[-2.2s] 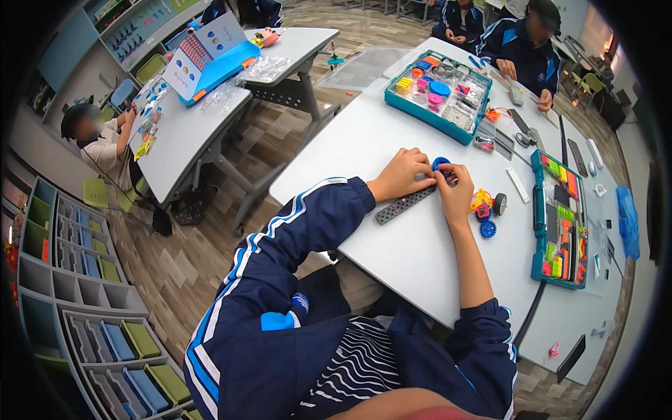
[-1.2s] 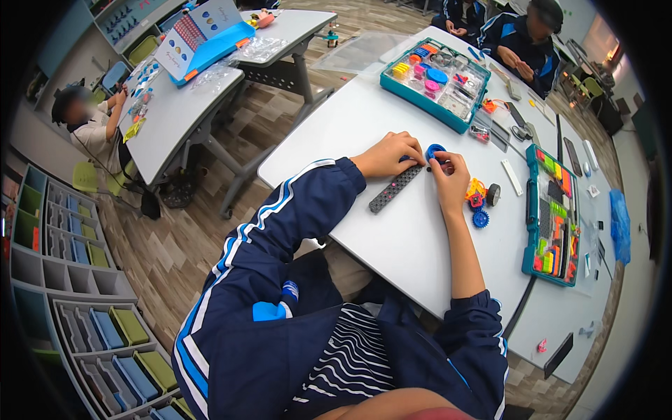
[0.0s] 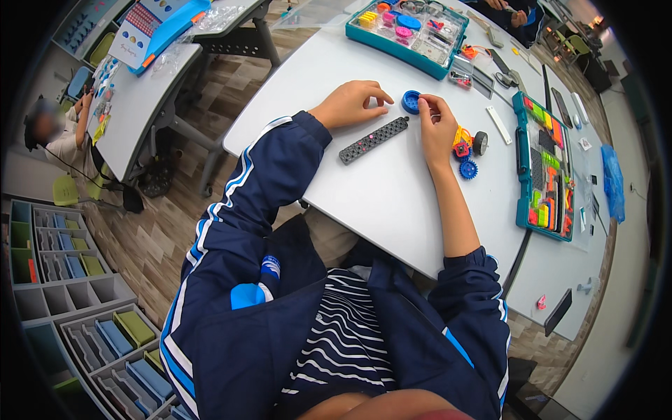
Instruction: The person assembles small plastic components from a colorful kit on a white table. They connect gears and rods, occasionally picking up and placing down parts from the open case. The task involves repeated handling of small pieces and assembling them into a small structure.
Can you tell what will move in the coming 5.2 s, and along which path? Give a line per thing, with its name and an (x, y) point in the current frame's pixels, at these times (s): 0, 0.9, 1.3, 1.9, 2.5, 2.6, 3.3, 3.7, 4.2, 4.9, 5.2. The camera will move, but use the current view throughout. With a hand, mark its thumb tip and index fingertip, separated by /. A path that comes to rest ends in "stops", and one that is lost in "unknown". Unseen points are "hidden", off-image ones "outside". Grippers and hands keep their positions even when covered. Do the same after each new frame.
black perforated beam: (374, 140) (389, 132) (397, 113) (376, 75) (374, 80) (373, 78) (377, 71) (376, 71) (395, 82) (418, 102) (416, 112)
small red pin: hidden hidden (374, 141) (374, 141) (416, 111) (429, 100) (475, 51) hidden hidden hidden hidden
left hand: (387, 113)/(392, 104) (394, 140)/(398, 129) (398, 112)/(399, 109) (370, 77)/(377, 79) (368, 84)/(374, 78) (368, 84)/(373, 75) (372, 86)/(375, 61) (372, 87)/(375, 62) (386, 98)/(401, 76) (401, 107)/(409, 112) (404, 113)/(405, 122)
right hand: (419, 100)/(420, 98) (441, 108)/(439, 105) (473, 74)/(472, 73) (408, 132)/(406, 123) (414, 123)/(416, 119) (430, 108)/(431, 105) (475, 52)/(479, 56) (482, 52)/(481, 52) (468, 52)/(466, 50) (416, 120)/(420, 100) (419, 119)/(420, 113)

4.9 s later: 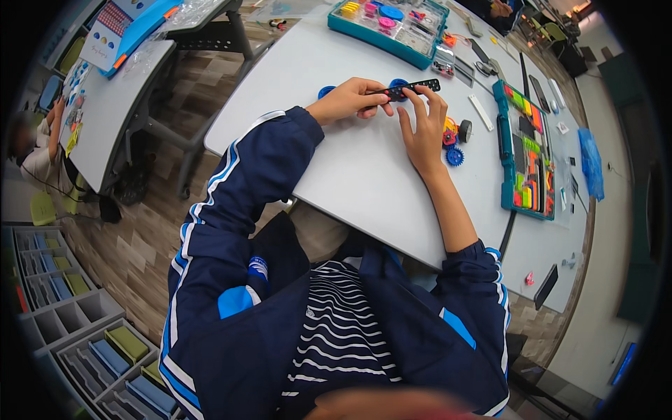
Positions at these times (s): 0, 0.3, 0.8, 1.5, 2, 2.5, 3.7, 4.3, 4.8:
black perforated beam: (403, 91) (401, 102) (395, 106) stops
left hand: (386, 98)/(394, 102) (389, 103)/(390, 111) (391, 104)/(388, 114) (392, 103)/(397, 104) (388, 109)/(388, 104) (385, 107)/(383, 104) (383, 110)/(379, 100) (383, 104)/(382, 94) (388, 104)/(395, 94)
right hand: (401, 109)/(406, 90) (404, 108)/(405, 103) (401, 111)/(405, 108) (407, 115)/(406, 95) (394, 117)/(399, 90) (388, 119)/(399, 94) (394, 113)/(399, 94) (401, 113)/(402, 104) (403, 112)/(403, 103)

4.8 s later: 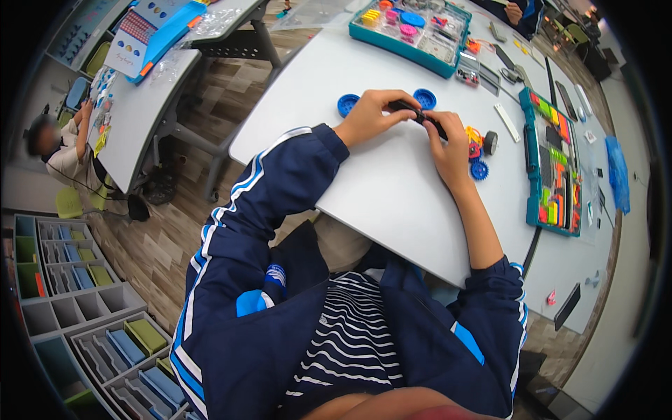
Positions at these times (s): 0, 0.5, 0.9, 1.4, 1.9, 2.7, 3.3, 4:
black perforated beam: (419, 117) (419, 120) (420, 122) hidden hidden (425, 128) stops
small pink pin: (419, 115) (430, 183) (435, 235) hidden hidden hidden (490, 104) (475, 69)
right hand: (426, 123)/(426, 114) (424, 128)/(426, 121) (423, 125)/(431, 124) (430, 129)/(435, 119) (375, 264)/(374, 256) (356, 266)/(358, 266) (495, 120)/(493, 110) (475, 68)/(480, 69)

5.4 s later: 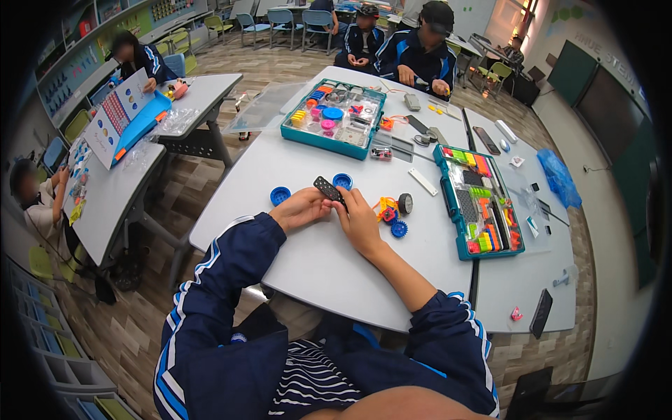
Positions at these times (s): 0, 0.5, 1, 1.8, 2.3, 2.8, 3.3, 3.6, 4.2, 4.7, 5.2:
black perforated beam: (334, 194) (346, 196) (366, 194) (350, 212) (349, 215) (353, 206) (359, 209) (431, 201) (510, 221) (499, 219) (498, 218)
blue plastic wheel hub: (280, 196) (280, 196) (280, 196) (280, 196) (280, 196) (280, 196) (284, 198) (290, 207) stops
left hand: (325, 191)/(333, 192) (340, 187)/(347, 198) (351, 191)/(347, 199) (383, 111)/(382, 113) (384, 110)/(382, 110) (369, 124)/(365, 120) (293, 214)/(291, 189) (297, 214)/(295, 194) (286, 209)/(285, 190) stops
right hand: (336, 205)/(339, 189) (347, 203)/(350, 191) (366, 200)/(366, 191) (350, 216)/(351, 206) (346, 218)/(347, 210) (353, 219)/(357, 195) (356, 220)/(362, 195) (426, 210)/(424, 199) (512, 227)/(516, 225) (505, 225)/(508, 224) (502, 226)/(506, 225)

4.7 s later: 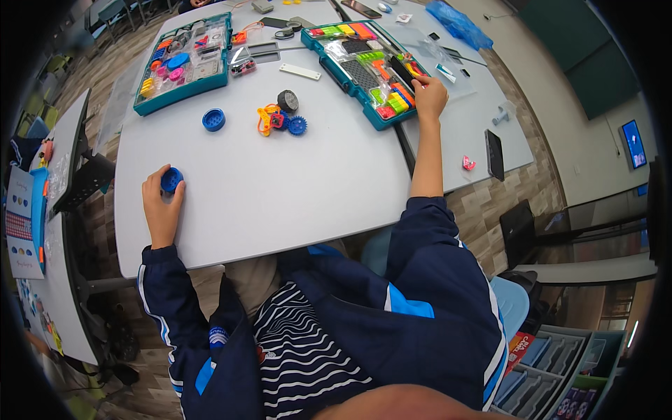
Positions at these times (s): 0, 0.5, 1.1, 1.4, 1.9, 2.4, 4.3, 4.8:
blue plastic wheel hub: (171, 181) (171, 180) (180, 173) (214, 151) (211, 139) (211, 122) hidden hidden
wheel with black tire: (288, 102) (288, 102) (288, 102) (288, 99) (305, 92) (303, 96) (305, 94) (288, 98)
short axle with dark connector and red tip: hidden hidden hidden hidden hidden hidden (297, 104) (283, 96)
left hand: (179, 184)/(168, 166) (179, 184)/(168, 167) (193, 177)/(176, 155) (224, 160)/(214, 131) (219, 150)/(211, 142) (226, 126)/(216, 115) (177, 39)/(175, 43) (276, 118)/(271, 96)
right hand: (414, 80)/(418, 78) (412, 82)/(415, 80) (391, 72)/(395, 71) (279, 97)/(283, 81) (297, 92)/(300, 83) (294, 98)/(296, 88) (298, 97)/(298, 91) (300, 80)/(292, 85)

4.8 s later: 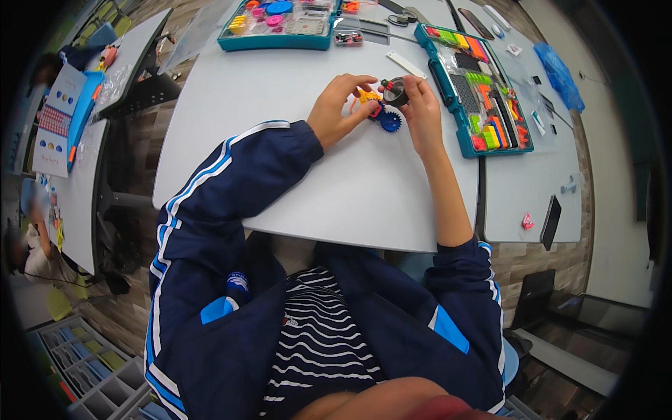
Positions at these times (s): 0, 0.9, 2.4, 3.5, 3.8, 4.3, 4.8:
wheel with black tire: (396, 91) (414, 93) (292, 16) (273, 73) (274, 73) stops
short axle with dark connector and red tip: (386, 85) (369, 86) (347, 74) (325, 73) (335, 76) (339, 78) (341, 81)
left hand: (373, 105)/(374, 80) (365, 91)/(366, 87) (347, 67)/(352, 73) (316, 78)/(327, 77) (328, 80)/(340, 77) stops
right hand: (410, 77)/(398, 77) (422, 77)/(411, 75) (304, 24)/(310, 11) (265, 94)/(281, 56) (270, 91)/(289, 52) (281, 82)/(288, 57) (282, 85)/(286, 60)

